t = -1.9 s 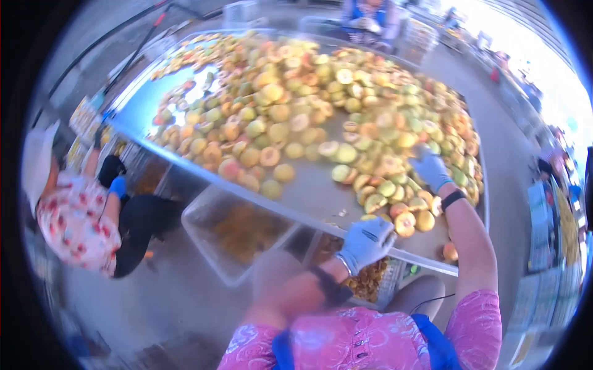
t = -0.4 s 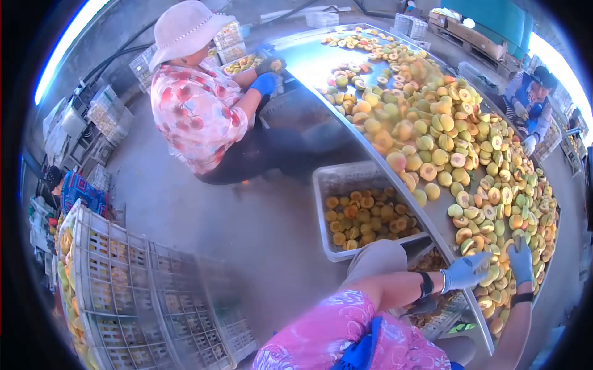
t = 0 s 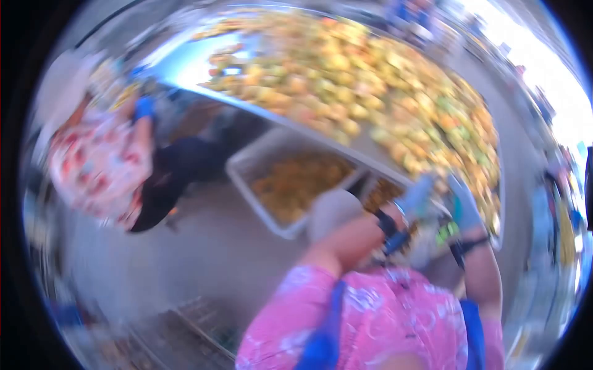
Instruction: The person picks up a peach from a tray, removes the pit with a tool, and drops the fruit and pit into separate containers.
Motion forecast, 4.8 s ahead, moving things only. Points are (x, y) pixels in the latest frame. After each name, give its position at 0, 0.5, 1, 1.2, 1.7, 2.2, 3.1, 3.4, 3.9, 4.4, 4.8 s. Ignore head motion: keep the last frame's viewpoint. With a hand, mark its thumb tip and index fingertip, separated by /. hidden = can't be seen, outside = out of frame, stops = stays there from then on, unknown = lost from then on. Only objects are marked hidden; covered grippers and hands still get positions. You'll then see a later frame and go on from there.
metal pitting tool: hidden (441, 197) (436, 211) (437, 213) (436, 217) (432, 231) (433, 226) (425, 227) (431, 219) (435, 210) (430, 213)
peach half: hidden (431, 185) (420, 196) (426, 203) (427, 207) (434, 218) hidden hidden hidden hidden hidden
peach half: hidden hidden hidden hidden hidden hidden (416, 159) (413, 155) (410, 166) (432, 201) (434, 206)
left hand: (438, 172)/(445, 176) (432, 178)/(435, 169) (423, 198)/(425, 193) (431, 203)/(430, 193) (425, 192)/(429, 191) (434, 193)/(438, 206) (380, 152)/(372, 143) (407, 157)/(404, 142) (404, 164)/(402, 152) (421, 188)/(428, 187) (430, 194)/(431, 190)
right hand: (451, 178)/(444, 172) (440, 199)/(440, 191) (433, 217)/(433, 212) (432, 219)/(429, 214) (437, 218)/(423, 219) (434, 228)/(423, 237) (437, 230)/(432, 242) (430, 230)/(421, 240) (436, 224)/(420, 230) (434, 216)/(422, 220) (429, 219)/(423, 216)

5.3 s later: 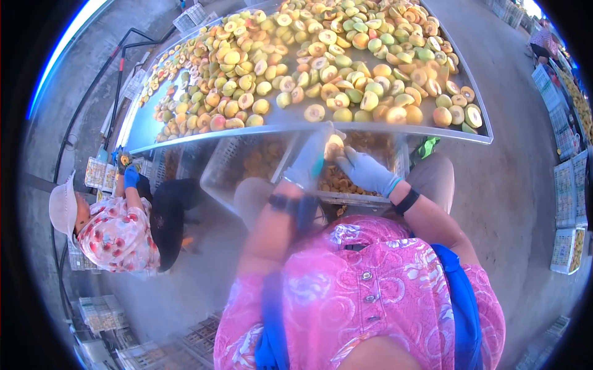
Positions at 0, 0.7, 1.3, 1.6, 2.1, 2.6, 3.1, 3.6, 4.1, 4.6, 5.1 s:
metal pitting tool: (340, 155) (330, 164) (348, 156) (344, 161) (344, 141) (338, 138) (332, 149) (331, 157) (331, 173) stops
peach half: (314, 114) (314, 114) (314, 114) (314, 114) (318, 122) (328, 133) (326, 141) (327, 146) (332, 161) (329, 166) (314, 157)
left hand: (329, 125)/(340, 133) (320, 127)/(340, 144) (269, 116)/(264, 112) (321, 111)/(310, 103) (301, 114)/(317, 110) (314, 125)/(327, 119) (313, 127)/(328, 127) (310, 125)/(332, 134) (326, 139)/(339, 164) (322, 140)/(337, 164) (293, 135)/(317, 146)
right hand: (339, 161)/(343, 156) (331, 162)/(330, 177) (359, 156)/(354, 171) (353, 159)/(343, 175) (343, 140)/(341, 154) (337, 143)/(332, 153) (332, 153)/(326, 164) (332, 154)/(332, 171) (336, 173)/(333, 190) (335, 177)/(339, 193) (339, 171)/(336, 191)

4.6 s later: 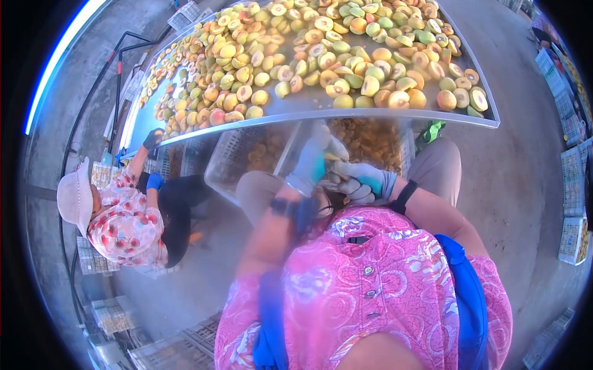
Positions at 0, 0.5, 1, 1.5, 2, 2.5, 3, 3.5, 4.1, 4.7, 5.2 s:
metal pitting tool: (332, 165) (331, 163) (355, 147) (362, 131) (343, 128) (339, 136) (333, 149) (352, 153) (360, 133) (344, 124) (338, 132)
peach half: (330, 154) (314, 146) hidden hidden hidden hidden hidden hidden hidden hidden hidden
peach half: (343, 102) (343, 102) (346, 99) (329, 99) (329, 124) (329, 128) (332, 139) hidden hidden hidden hidden
peach half: hidden hidden hidden hidden (336, 86) (336, 86) (336, 86) (336, 86) (329, 95) (331, 119) (330, 125)
left hand: (322, 128)/(339, 152) (292, 125)/(316, 134) (353, 104)/(328, 93) (323, 91)/(330, 87) (311, 114)/(328, 108) (306, 111)/(330, 112) (312, 116)/(341, 134) (289, 104)/(281, 89) (329, 95)/(322, 85) (310, 109)/(326, 102) (311, 112)/(328, 108)
right hand: (337, 166)/(341, 183) (339, 160)/(338, 181) (361, 146)/(355, 160) (368, 131)/(359, 149) (344, 135)/(338, 147) (337, 137)/(335, 143) (343, 146)/(330, 176) (359, 153)/(350, 170) (367, 137)/(357, 152) (342, 129)/(338, 139) (339, 132)/(334, 142)

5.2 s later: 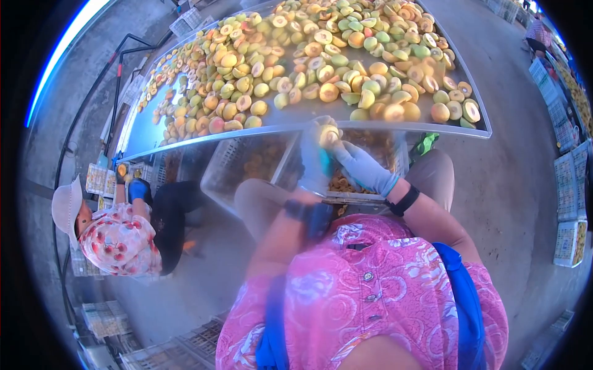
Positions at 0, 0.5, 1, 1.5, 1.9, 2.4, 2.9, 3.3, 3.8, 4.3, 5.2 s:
metal pitting tool: (336, 143) (339, 148) (336, 147) (338, 168) (339, 178) (362, 172) (373, 146) (370, 142) (363, 143) (358, 152) (360, 166)
peach half: (328, 136) (332, 141) (330, 139) (334, 154) (341, 164) (273, 143) hidden hidden hidden hidden hidden
peach half: (328, 92) (328, 92) (328, 92) (328, 92) (328, 92) (328, 92) (332, 90) (348, 122) (346, 139) (353, 141) (354, 155)
left hand: (311, 123)/(327, 120) (313, 125)/(331, 128) (306, 127)/(324, 126) (311, 130)/(336, 140) (332, 138)/(348, 163) (260, 128)/(263, 124) (333, 98)/(326, 75) (352, 122)/(348, 114) (333, 129)/(344, 124) (349, 129)/(356, 127) (346, 133)/(358, 151)
right hand: (338, 143)/(331, 153) (340, 151)/(333, 164) (338, 149)/(329, 160) (340, 165)/(331, 180) (343, 174)/(337, 194) (367, 167)/(361, 182) (376, 140)/(368, 154) (376, 137)/(370, 153) (363, 146)/(351, 154) (360, 151)/(350, 162) (365, 161)/(357, 176)

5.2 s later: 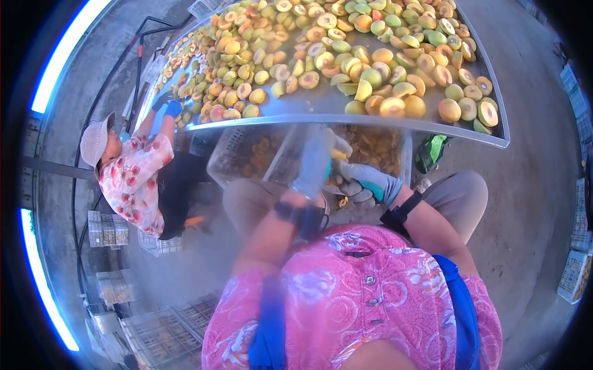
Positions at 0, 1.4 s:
metal pitting tool: (337, 168) (338, 143)
left hand: (326, 131)/(342, 150) (316, 87)/(309, 78)
right hand: (342, 163)/(334, 178) (345, 136)/(333, 153)

